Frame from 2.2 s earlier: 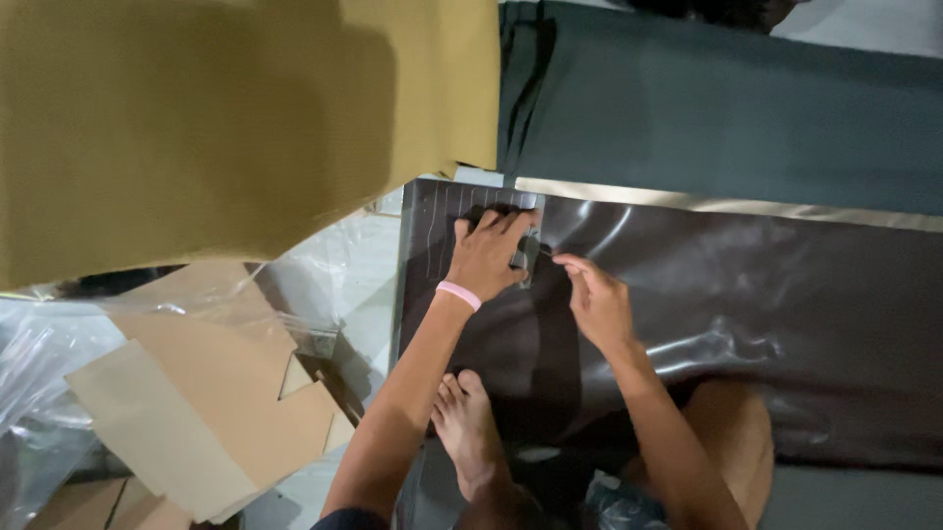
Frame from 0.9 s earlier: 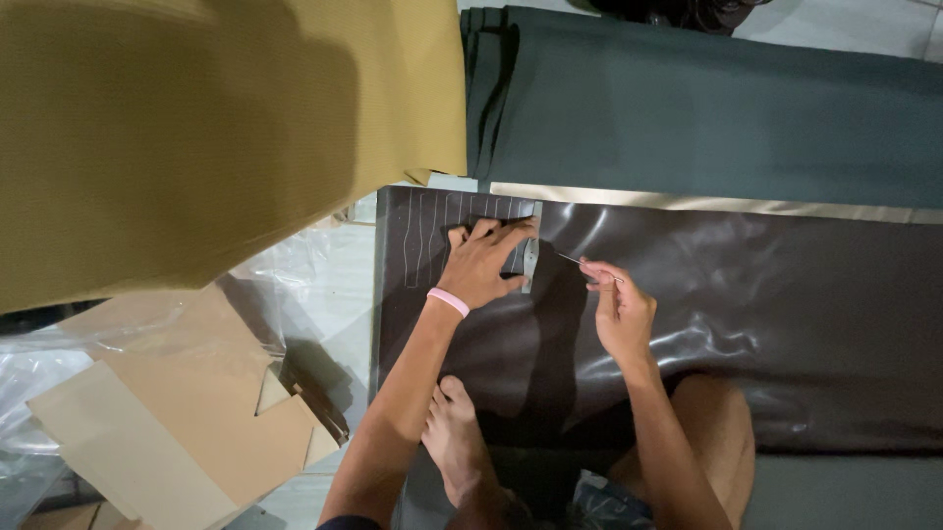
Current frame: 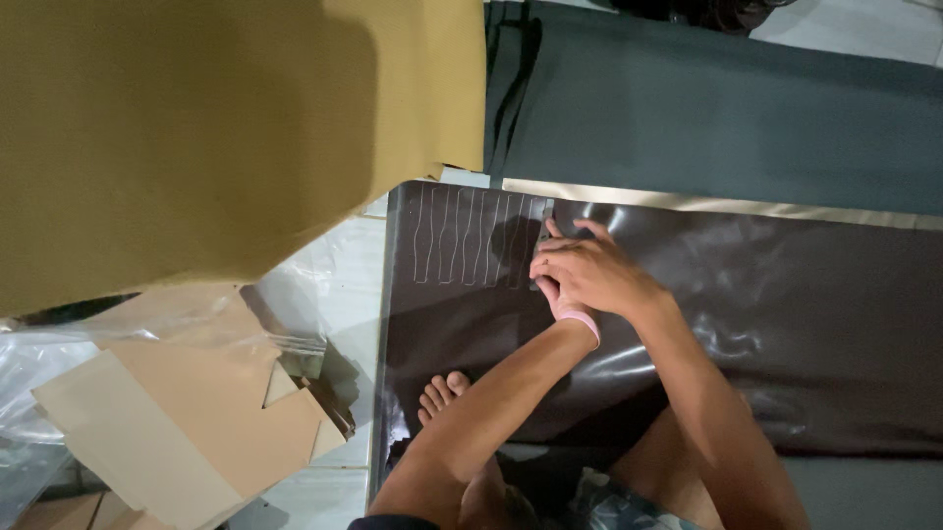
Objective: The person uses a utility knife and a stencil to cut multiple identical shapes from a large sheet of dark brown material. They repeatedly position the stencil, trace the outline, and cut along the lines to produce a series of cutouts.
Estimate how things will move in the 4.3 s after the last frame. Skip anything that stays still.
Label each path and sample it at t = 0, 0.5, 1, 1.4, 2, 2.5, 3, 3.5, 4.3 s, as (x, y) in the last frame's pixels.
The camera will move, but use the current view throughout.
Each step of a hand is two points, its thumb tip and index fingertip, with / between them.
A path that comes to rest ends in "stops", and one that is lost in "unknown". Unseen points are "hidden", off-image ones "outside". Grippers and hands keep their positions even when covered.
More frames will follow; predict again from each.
small gray strap-shaped stencil: (544, 241) (540, 245) (543, 249) (542, 247) (541, 246) (559, 248) (560, 250) (561, 250) (559, 243)
thin silver marking pen: (585, 231) (569, 197) (557, 294) (553, 300) (566, 264) (596, 273) (606, 275) (609, 277) hidden
left hand: (531, 275)/(548, 234) (540, 273)/(559, 239) (525, 278)/(545, 224) (531, 278)/(547, 222) (528, 277)/(542, 225) (549, 284)/(561, 235) (553, 286)/(566, 239) (555, 284)/(565, 238) (554, 278)/(571, 247)
right hand: (552, 285)/(542, 280) (579, 213)/(565, 206) (568, 296)/(558, 278) (571, 317)/(559, 305) (576, 274)/(567, 262) (613, 279)/(603, 270) (623, 280)/(613, 271) (624, 282)/(613, 273) (569, 289)/(558, 285)

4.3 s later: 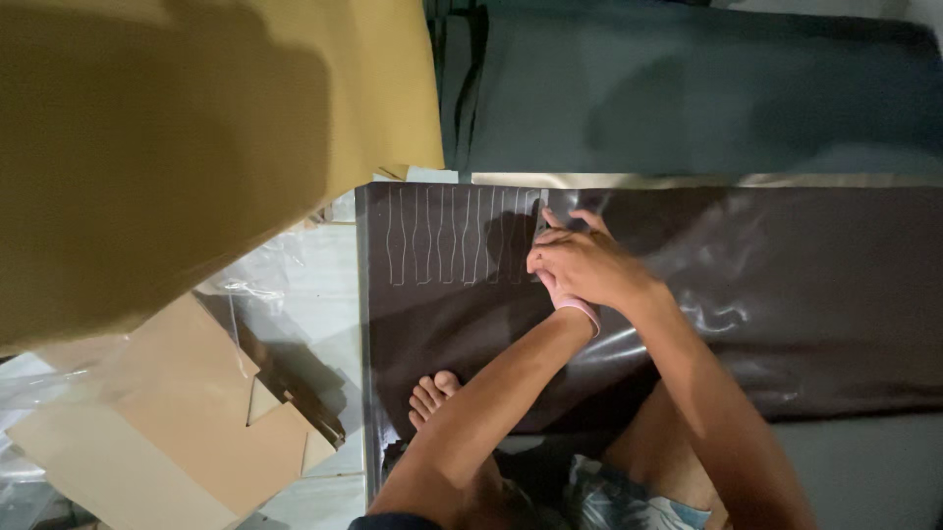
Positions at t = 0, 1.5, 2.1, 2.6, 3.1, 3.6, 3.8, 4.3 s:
small gray strap-shaped stencil: (541, 230) (540, 239) (551, 239) (559, 239) stops
thin silver marking pen: hidden (570, 267) (621, 266) hidden hidden hidden hidden hidden
left hand: (538, 266)/(552, 233) (534, 266)/(541, 215) (545, 273)/(551, 221) (562, 257)/(556, 224) (558, 259)/(552, 219) (561, 259)/(563, 221) (565, 258)/(566, 222) (541, 244)/(535, 216)
right hand: (550, 278)/(539, 274) (577, 277)/(569, 265) (638, 284)/(632, 270) (772, 356)/(775, 337) (614, 364)/(600, 360) (628, 391)/(618, 388) (636, 399)/(626, 392) (601, 301)/(607, 276)

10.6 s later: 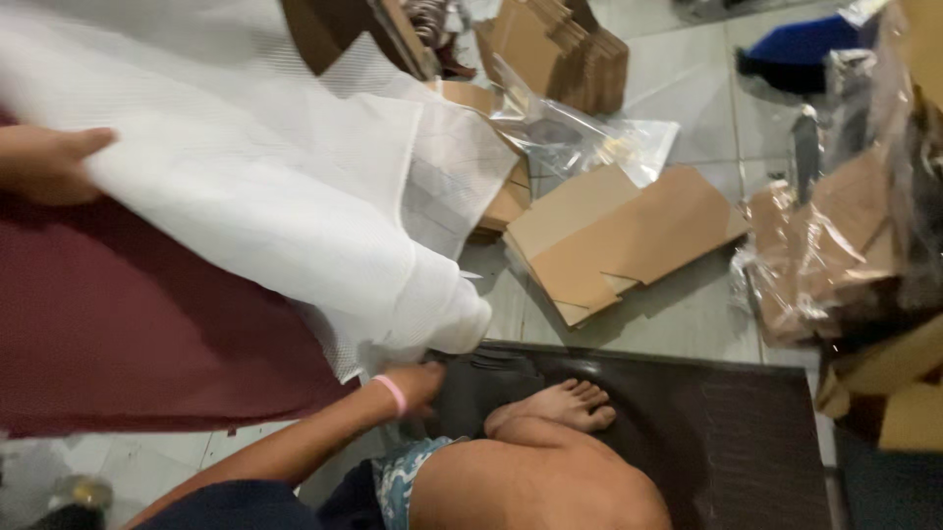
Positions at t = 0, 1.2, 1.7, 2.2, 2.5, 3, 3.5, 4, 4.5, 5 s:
roll of white mesh fabric: (273, 199) hidden hidden hidden hidden hidden hidden (506, 275) stops
left hand: (457, 406)/(451, 372) outside outside outside outside outside outside outside outside outside

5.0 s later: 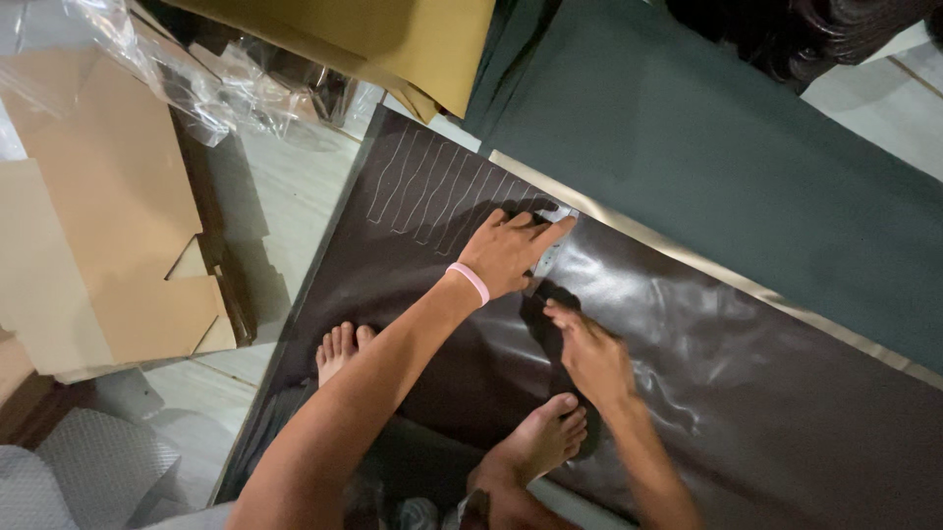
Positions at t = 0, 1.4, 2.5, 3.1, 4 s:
small gray strap-shaped stencil: (553, 253) (570, 265) stops
thin silver marking pen: (550, 305) (629, 294) (637, 285) (621, 272) (598, 253)
left hand: (530, 283)/(571, 215) (548, 300)/(588, 239) (550, 291)/(581, 241) (552, 292)/(581, 260) (552, 277)/(580, 249)
right hand: (564, 325)/(555, 309) (644, 299)/(630, 287) (654, 291)/(643, 278) (571, 302)/(557, 300) (610, 278)/(601, 260)

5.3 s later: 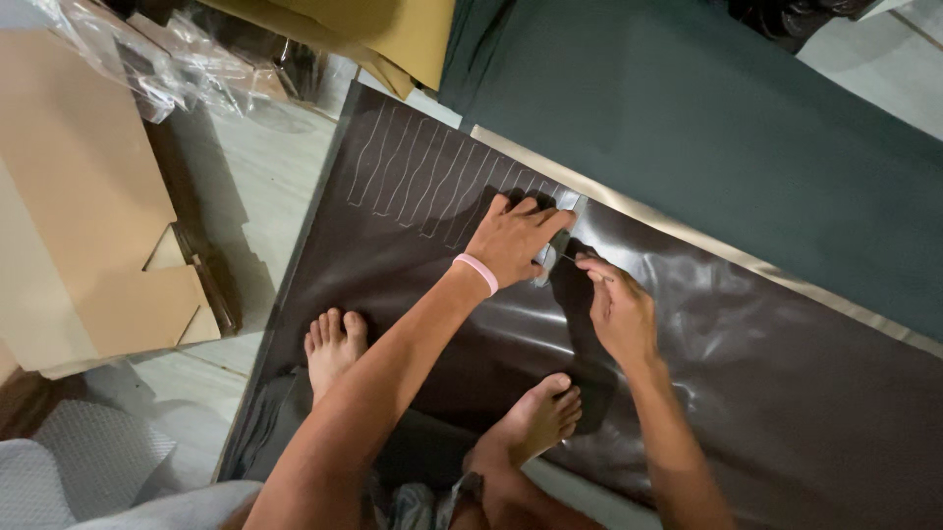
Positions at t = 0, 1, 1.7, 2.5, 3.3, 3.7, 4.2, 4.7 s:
small gray strap-shaped stencil: (560, 243) hidden hidden (575, 250) (575, 250) (575, 244) (577, 236) (577, 236)
roll of white mesh fabric: (81, 464) (81, 464) outside (103, 443) stops
left hand: (539, 273)/(566, 223) (325, 425)/(303, 414) outside (291, 464)/(243, 410) (549, 273)/(575, 223) (555, 278)/(585, 211) (558, 280)/(590, 222) (556, 279)/(590, 223)
right hand: (593, 273)/(587, 261) (488, 224)/(476, 211) (427, 318)/(413, 312) (581, 310)/(577, 293) (601, 325)/(615, 314) (565, 292)/(602, 246) (561, 286)/(588, 245) (561, 283)/(587, 244)

